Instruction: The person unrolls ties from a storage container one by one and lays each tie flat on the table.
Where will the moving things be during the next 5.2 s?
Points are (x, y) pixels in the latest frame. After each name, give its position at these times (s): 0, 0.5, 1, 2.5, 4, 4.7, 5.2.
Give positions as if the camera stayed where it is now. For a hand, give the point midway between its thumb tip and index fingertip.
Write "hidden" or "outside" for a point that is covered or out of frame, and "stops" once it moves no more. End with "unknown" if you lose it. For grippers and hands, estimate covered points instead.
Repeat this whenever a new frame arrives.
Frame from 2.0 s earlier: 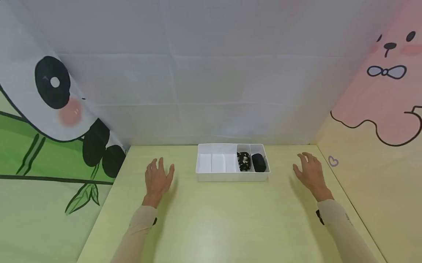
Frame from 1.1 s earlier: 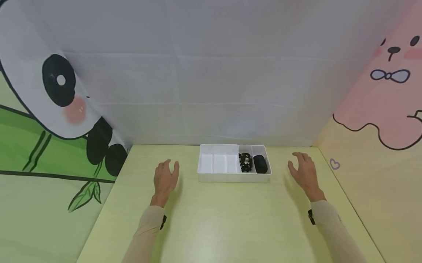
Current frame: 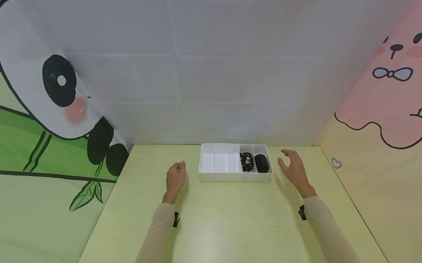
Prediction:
left hand: (178, 163) (183, 163) (186, 163) (195, 165) stops
right hand: (274, 155) (268, 155) (261, 156) (251, 163) stops

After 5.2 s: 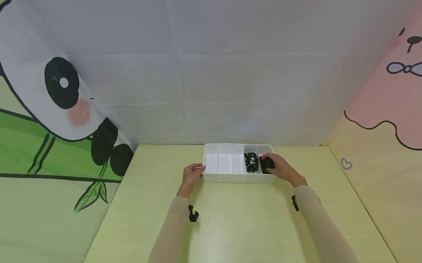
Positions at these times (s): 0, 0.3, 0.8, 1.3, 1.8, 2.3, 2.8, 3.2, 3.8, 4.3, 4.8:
solid black tie: (267, 164) (267, 164) (268, 163) (268, 160) (271, 160) (272, 163) (270, 164) (268, 167) (263, 171) (256, 173) (249, 174)
right hand: (257, 164) (258, 164) (259, 162) (261, 160) (263, 158) (264, 162) (263, 163) (260, 165) (254, 169) (248, 171) (241, 174)

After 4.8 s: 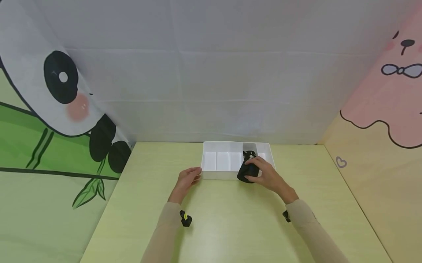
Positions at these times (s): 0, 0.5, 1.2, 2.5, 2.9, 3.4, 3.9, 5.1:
solid black tie: (248, 172) (242, 173) (232, 175) (212, 182) (206, 183) (199, 187) (193, 190) (183, 192)
left hand: (195, 169) (192, 174) (187, 180) (179, 190) (177, 192) stops
right hand: (240, 171) (233, 173) (224, 176) (204, 182) (198, 183) (191, 186) (185, 190) (173, 191)

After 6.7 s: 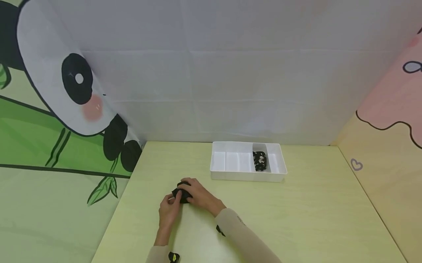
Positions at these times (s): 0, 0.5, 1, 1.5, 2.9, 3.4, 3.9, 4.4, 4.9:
solid black tie: (183, 193) (181, 195) (180, 195) (183, 196) (190, 194) (193, 195) (196, 195) (200, 195) (202, 195)
right hand: (177, 192) (173, 194) (173, 193) (175, 193) (187, 190) (194, 190) (200, 190) (205, 191) (210, 190)

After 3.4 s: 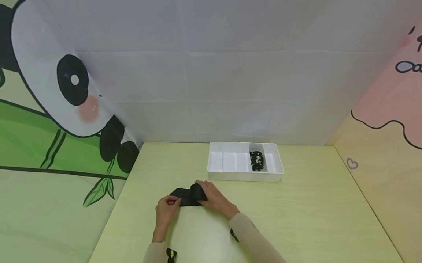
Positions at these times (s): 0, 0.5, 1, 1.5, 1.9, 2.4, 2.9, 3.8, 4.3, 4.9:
solid black tie: (191, 196) (193, 196) (197, 196) (200, 196) (202, 196) (204, 196) (207, 196) (211, 196) (213, 197) (217, 196)
right hand: (191, 191) (197, 190) (202, 191) (208, 190) (211, 190) (215, 191) (220, 191) (228, 193) (232, 192) (238, 192)

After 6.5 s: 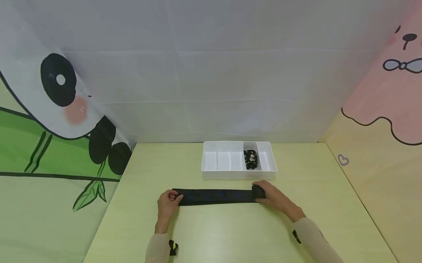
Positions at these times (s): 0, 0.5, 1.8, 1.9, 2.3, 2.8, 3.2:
solid black tie: (218, 196) (221, 196) (226, 196) (227, 196) (229, 196) (232, 197) (234, 197)
right hand: (248, 191) (253, 192) (264, 193) (265, 193) (268, 193) (273, 193) (278, 194)

